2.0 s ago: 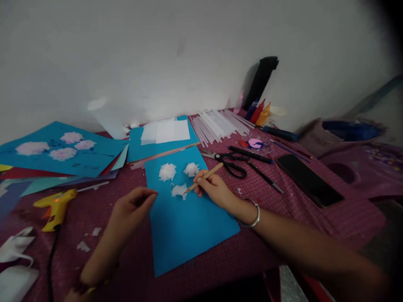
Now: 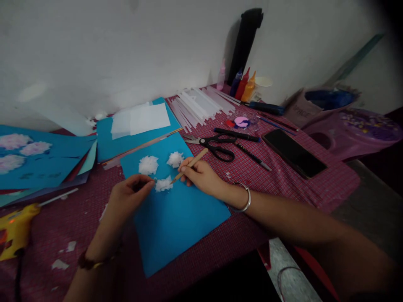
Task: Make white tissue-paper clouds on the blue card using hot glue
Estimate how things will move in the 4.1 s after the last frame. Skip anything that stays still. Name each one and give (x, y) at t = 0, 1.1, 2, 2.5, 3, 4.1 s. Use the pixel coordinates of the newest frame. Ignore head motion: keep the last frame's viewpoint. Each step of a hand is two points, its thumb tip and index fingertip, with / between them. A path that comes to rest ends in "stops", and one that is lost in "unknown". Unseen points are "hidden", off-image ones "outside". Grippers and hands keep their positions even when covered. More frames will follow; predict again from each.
wooden craft stick: (190, 165) (284, 219) hidden hidden hidden (186, 180)
small white tissue scrap: (110, 209) (110, 209) (93, 194) (129, 200) (131, 206) (136, 192)
left hand: (154, 182)/(153, 183) (158, 287)/(148, 289) (88, 207)/(76, 171) (132, 211)/(129, 180) (133, 209)/(133, 200) (136, 189)/(134, 191)
right hand: (180, 168)/(181, 171) (265, 217)/(254, 212) (112, 204)/(124, 195) (125, 206)/(139, 198) (135, 207)/(138, 206) (174, 186)/(169, 191)

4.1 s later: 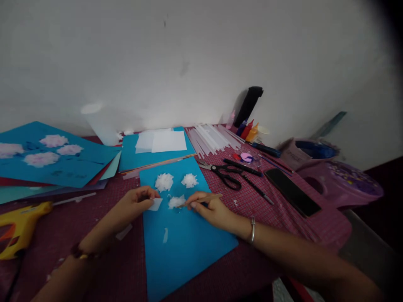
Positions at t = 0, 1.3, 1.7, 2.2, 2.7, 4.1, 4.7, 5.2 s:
wooden craft stick: (203, 200) hidden hidden (206, 201) (201, 202) (209, 194) (203, 193) (207, 191)
small white tissue scrap: (156, 204) (176, 202) (178, 201) hidden hidden hidden hidden hidden
small white tissue square: (123, 232) (123, 232) (123, 232) (123, 232) (125, 229) (164, 200) (165, 215) (178, 205)
left hand: (156, 201)/(152, 203) (169, 199)/(171, 200) (160, 197)/(163, 194) (112, 235)/(111, 235) (128, 224)/(121, 225) (167, 200)/(164, 204) (169, 211)/(165, 214) (175, 206)/(173, 203)
right hand: (192, 204)/(186, 208) (190, 209)/(182, 210) (190, 211)/(183, 213) (195, 204)/(191, 210) (190, 204)/(184, 207) (199, 196)/(196, 201) (194, 195)/(190, 200) (199, 193)/(195, 197)

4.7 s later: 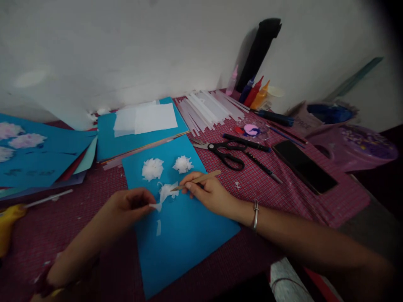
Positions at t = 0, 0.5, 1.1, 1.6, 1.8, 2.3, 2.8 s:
wooden craft stick: (196, 180) (201, 178) (191, 193) (192, 225) (210, 182) (207, 182) (206, 182)
small white tissue square: (156, 206) (170, 194) (168, 194) (168, 192) hidden hidden hidden
left hand: (158, 204)/(154, 208) (166, 196)/(164, 193) (161, 189)/(157, 183) (152, 185)/(151, 185) (150, 183)/(150, 183) (119, 257)/(109, 282) (57, 262)/(69, 239)
right hand: (186, 183)/(182, 190) (191, 181)/(187, 188) (185, 194)/(176, 199) (186, 218)/(180, 219) (195, 186)/(190, 193) (192, 188)/(192, 193) (191, 188)/(191, 195)

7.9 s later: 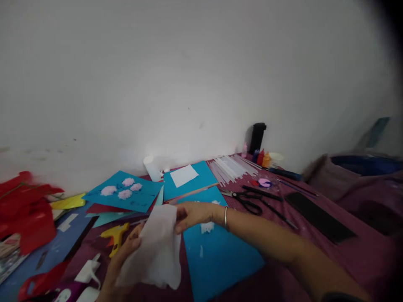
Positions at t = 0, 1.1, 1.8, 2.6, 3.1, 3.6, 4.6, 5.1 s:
single white tissue sheet: (161, 242) (229, 276) (235, 277) (237, 276) (225, 244) (226, 267) (220, 254) (223, 248)
left hand: (140, 239)/(148, 232) (241, 301)/outside outside/(224, 301) (221, 301)/(226, 301) (204, 250)/(200, 249) (215, 301)/(214, 298) (204, 252)/(200, 261) (210, 270)/(210, 270)
right hand: (174, 238)/(161, 228) (269, 301)/(247, 270) outside/(270, 298) (276, 301)/outside (250, 241)/(251, 244) (267, 287)/(266, 291) (240, 242)/(233, 236) (246, 248)/(234, 231)

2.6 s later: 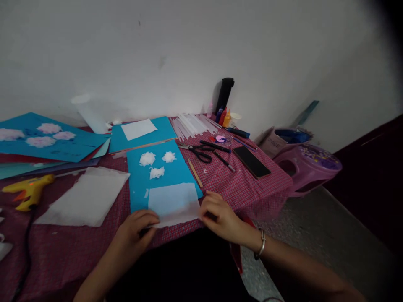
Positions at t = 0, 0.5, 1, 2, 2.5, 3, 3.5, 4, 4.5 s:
single white tissue sheet: (174, 205) (163, 179) (166, 200) (164, 193) (166, 187) (179, 207) (180, 210) (183, 210) (168, 223)
left hand: (155, 224)/(160, 224) (139, 185)/(135, 186) (150, 226)/(151, 223) (148, 193)/(145, 201) (149, 204)/(150, 205) (183, 244)/(181, 244) (151, 210)/(147, 211) (160, 227)/(156, 219) (145, 239)/(156, 236)
right hand: (202, 215)/(201, 219) (189, 175)/(188, 177) (198, 208)/(195, 210) (185, 182)/(181, 179) (188, 185)/(180, 173) (198, 230)/(191, 228) (203, 233)/(193, 221) (203, 234)/(197, 233) (200, 220)/(187, 207)

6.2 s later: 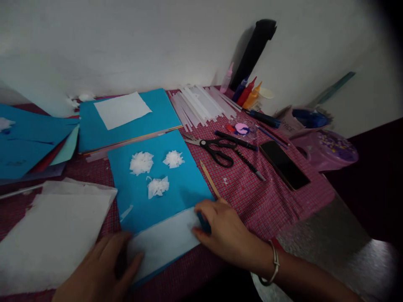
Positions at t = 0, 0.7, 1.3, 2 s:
single white tissue sheet: (165, 239) (163, 241) (162, 241) (156, 253)
right hand: (196, 227)/(195, 216) (188, 222)/(189, 219) (182, 220)/(180, 215) (180, 237)/(173, 230)

